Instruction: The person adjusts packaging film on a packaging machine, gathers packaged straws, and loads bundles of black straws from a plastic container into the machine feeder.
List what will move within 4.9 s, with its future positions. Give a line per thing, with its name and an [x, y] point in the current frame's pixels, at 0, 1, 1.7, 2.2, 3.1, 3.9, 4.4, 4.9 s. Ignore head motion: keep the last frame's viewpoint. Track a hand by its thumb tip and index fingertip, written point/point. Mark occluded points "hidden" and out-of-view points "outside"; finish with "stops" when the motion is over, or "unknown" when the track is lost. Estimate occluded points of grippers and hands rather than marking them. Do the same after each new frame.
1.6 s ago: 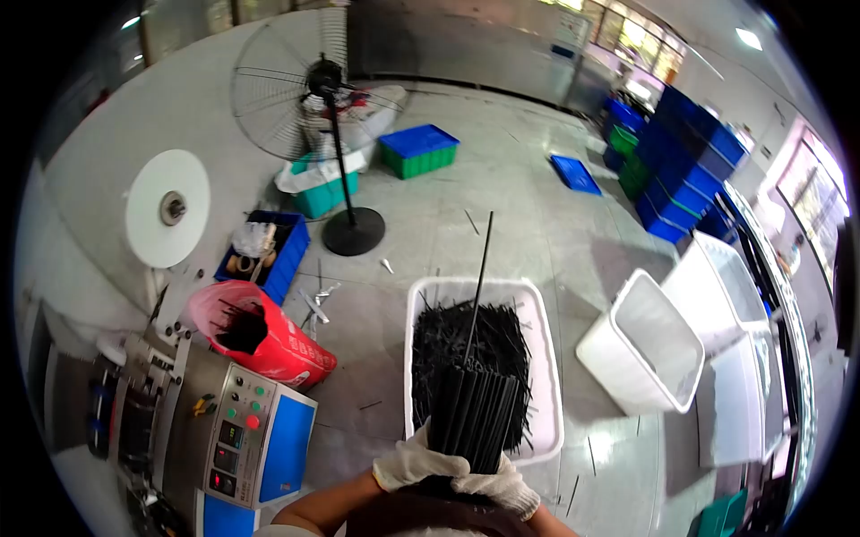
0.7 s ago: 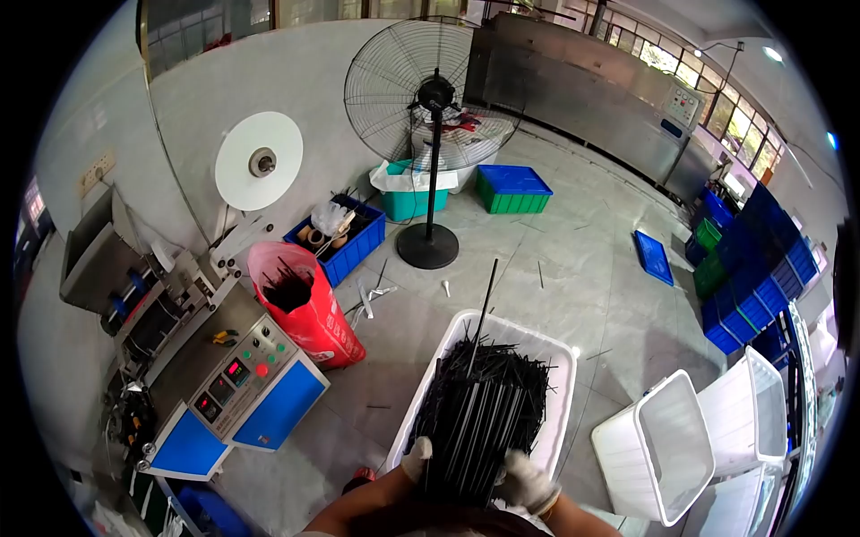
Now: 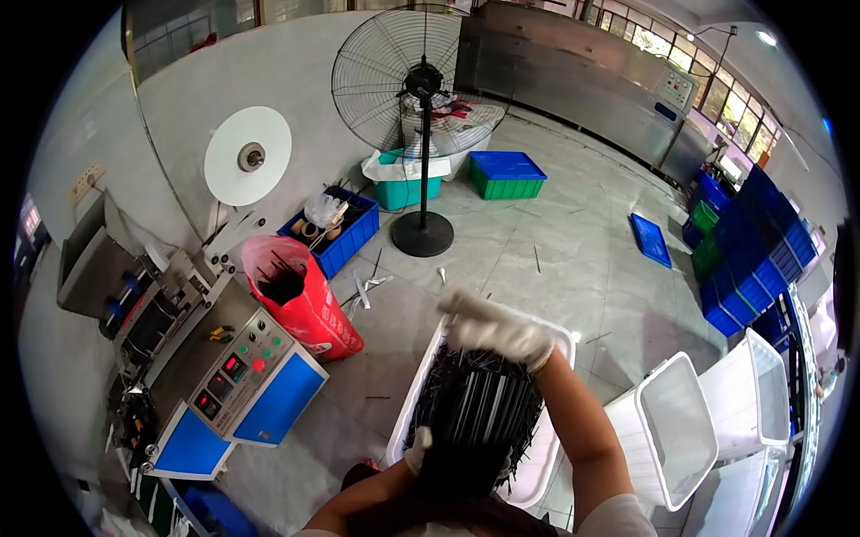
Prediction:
bundle of black straws: [476, 432] [388, 428] [158, 355] [40, 251] [89, 264] hidden hidden hidden
left hand: [419, 432]/[471, 428] [359, 468]/[374, 447] [176, 370]/[178, 358] [61, 259]/[52, 238] [88, 251]/[91, 265] [52, 272]/[52, 274] [56, 276]/[55, 279] [60, 278]/[57, 276]
right hand: [469, 315]/[443, 329] [412, 454]/[400, 432] [141, 361]/[143, 345] unknown

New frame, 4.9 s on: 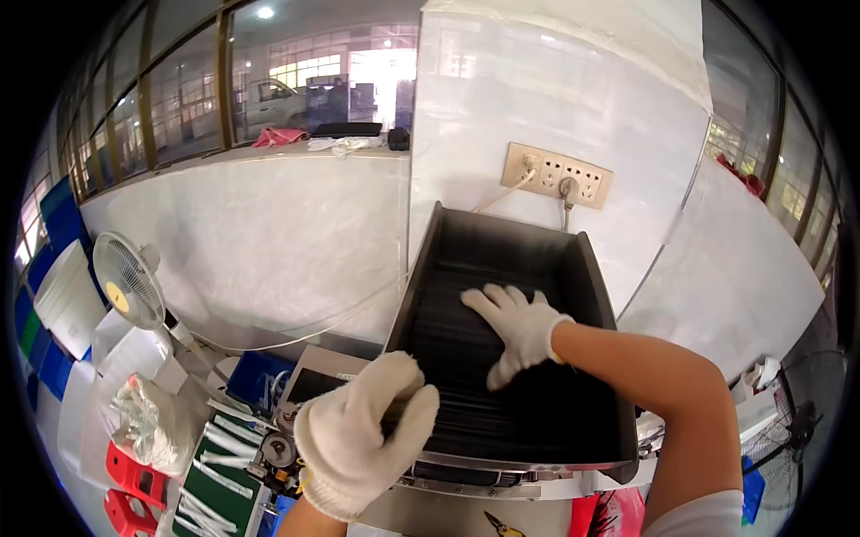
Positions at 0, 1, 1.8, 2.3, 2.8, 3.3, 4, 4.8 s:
left hand: [419, 395]/[412, 377] [410, 375]/[402, 351] outside outside outside outside outside outside
right hand: [498, 380]/[475, 297] [604, 480]/[599, 398] unknown

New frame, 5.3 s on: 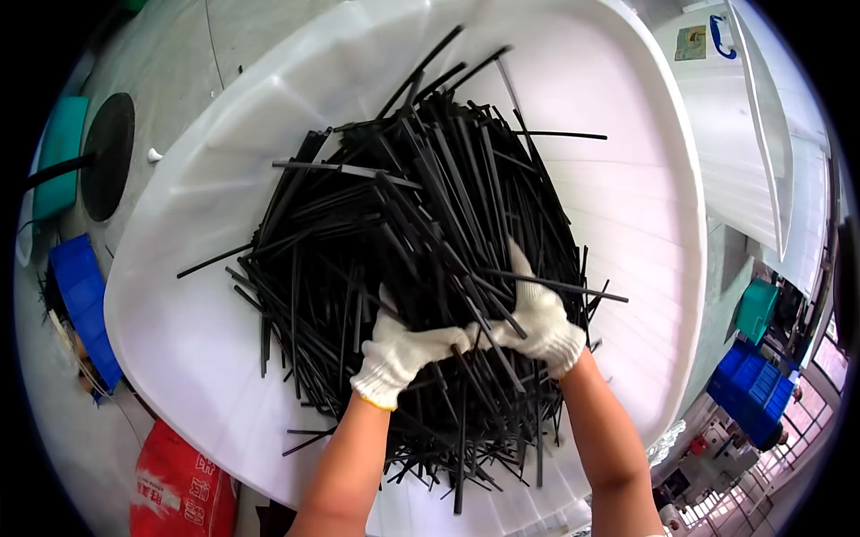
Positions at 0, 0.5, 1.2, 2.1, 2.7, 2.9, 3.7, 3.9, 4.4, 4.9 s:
bundle of black straws: [457, 268] [468, 316] [585, 499] [525, 457] [666, 456] [686, 459] [591, 437] [489, 505] [609, 430] outside
left hand: [465, 340]/[452, 283] [485, 411]/[441, 325] outside/[548, 512] [506, 486]/[505, 472] [635, 488]/[666, 450] [642, 514]/[686, 456] [591, 460]/[597, 412] [483, 522]/[487, 475] [608, 443]/[608, 422] unknown
right hand: [464, 339]/[508, 243] [493, 426]/[535, 307] outside/[603, 502] [504, 503]/[528, 472] [640, 515]/[657, 454] [636, 528]/[665, 464] [576, 467]/[590, 419] [486, 535]/[495, 489] [596, 452]/[604, 423] outside

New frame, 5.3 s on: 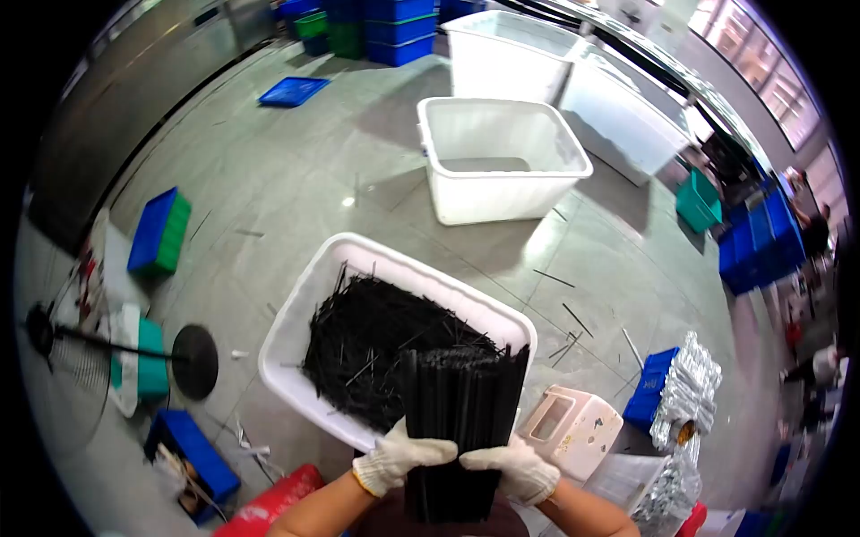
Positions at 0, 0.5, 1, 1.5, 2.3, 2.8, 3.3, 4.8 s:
bundle of black straws: [457, 430] outside outside outside hidden hidden hidden hidden
left hand: [453, 452]/[459, 415] outside outside outside unknown
right hand: [466, 459]/[456, 427] outside outside outside unknown

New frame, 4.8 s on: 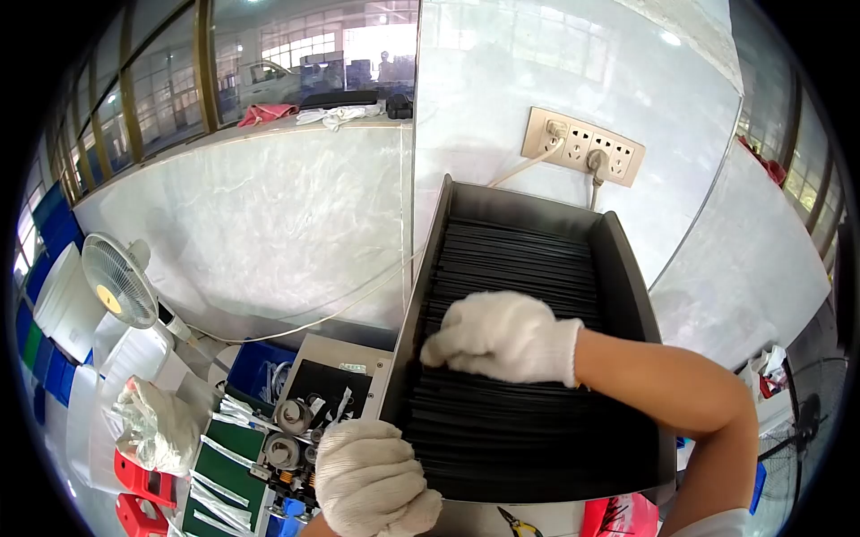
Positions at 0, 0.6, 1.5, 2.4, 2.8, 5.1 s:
pair of black straws: hidden hidden hidden [739, 366] [738, 519] hidden
left hand: [430, 483]/[408, 481] [445, 494]/[413, 482] [434, 488]/[416, 482] [419, 474]/[412, 490] [372, 444]/[381, 450] outside
right hand: [455, 355]/[433, 349] [464, 374]/[435, 368] [470, 399]/[430, 391] [775, 269]/[782, 217] unknown

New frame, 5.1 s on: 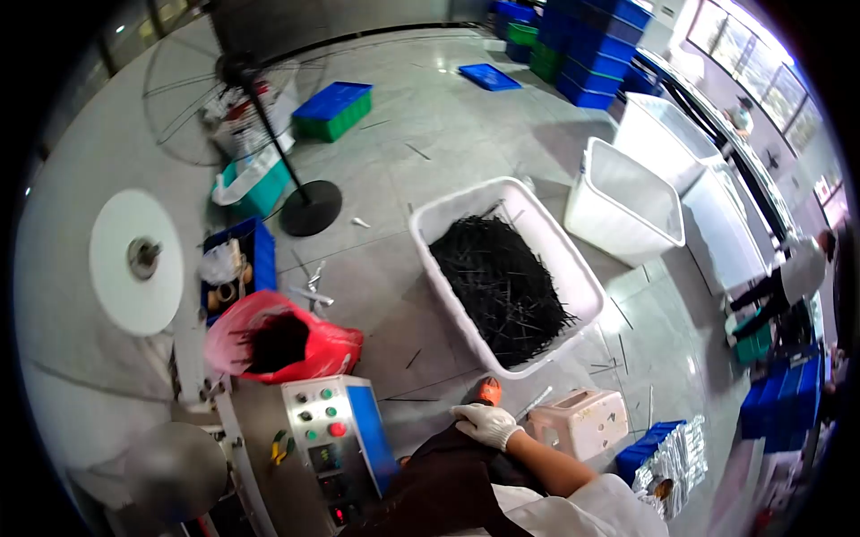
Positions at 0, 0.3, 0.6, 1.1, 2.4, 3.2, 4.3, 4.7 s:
bundle of black straws: hidden hidden hidden hidden [501, 250] [501, 249] [491, 218] [531, 235]
left hand: [190, 515]/[177, 512] [325, 374]/[300, 365] [499, 293]/[477, 284] [512, 251]/[493, 258] [517, 264]/[501, 263] [518, 265]/[496, 261] [494, 232]/[490, 230] [535, 243]/[529, 238]
right hand: [466, 421]/[464, 407] [515, 383]/[519, 363] [545, 343]/[559, 325] [532, 254]/[546, 249] [510, 250]/[504, 249] [510, 250]/[510, 246] [495, 212]/[492, 214] [535, 237]/[534, 238]

